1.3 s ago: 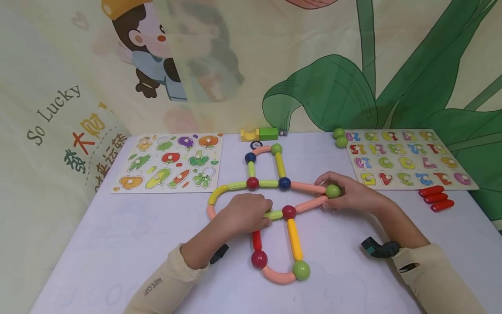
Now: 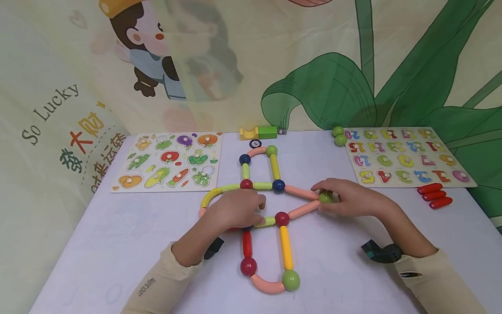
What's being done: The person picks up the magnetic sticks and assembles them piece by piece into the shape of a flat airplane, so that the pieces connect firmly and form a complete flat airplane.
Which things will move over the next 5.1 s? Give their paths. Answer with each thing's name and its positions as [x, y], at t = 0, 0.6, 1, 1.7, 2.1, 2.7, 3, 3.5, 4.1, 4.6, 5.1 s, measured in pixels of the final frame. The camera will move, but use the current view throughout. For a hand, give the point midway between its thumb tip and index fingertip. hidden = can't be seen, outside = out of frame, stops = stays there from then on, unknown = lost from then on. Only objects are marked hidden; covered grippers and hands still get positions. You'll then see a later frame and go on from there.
short red magnetic stick: [429, 188] [426, 189] [424, 189] [339, 188] stops
short red magnetic stick: [434, 195] [434, 195] [434, 195] [434, 195] [434, 195] [382, 195] [358, 195] [342, 202] stops
green magnetic ball: [338, 132] [338, 132] [338, 132] [338, 132] [338, 132] [338, 132] [338, 132] [338, 132] [339, 131] [331, 159] [346, 179]
green magnetic ball: [340, 140] [340, 140] [340, 140] [340, 140] [340, 140] [340, 140] [340, 140] [340, 140] [340, 141] [348, 157] [358, 179]
left hand: [262, 219] [259, 206] [258, 204] unknown

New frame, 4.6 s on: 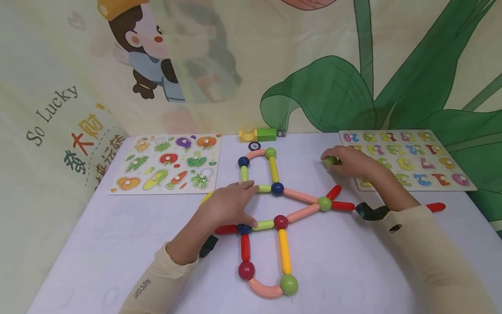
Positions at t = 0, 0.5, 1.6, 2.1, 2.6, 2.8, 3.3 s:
short red magnetic stick: [434, 208] [434, 208] [434, 208] [434, 208] [415, 202] [374, 189] [357, 201]
green magnetic ball: [329, 161] [345, 182] stops
green magnetic ball: [346, 160] [356, 183] [371, 207] [360, 211] stops
right hand: [325, 166] [342, 186] [363, 209] [366, 202] [409, 210] [373, 192] [356, 204]

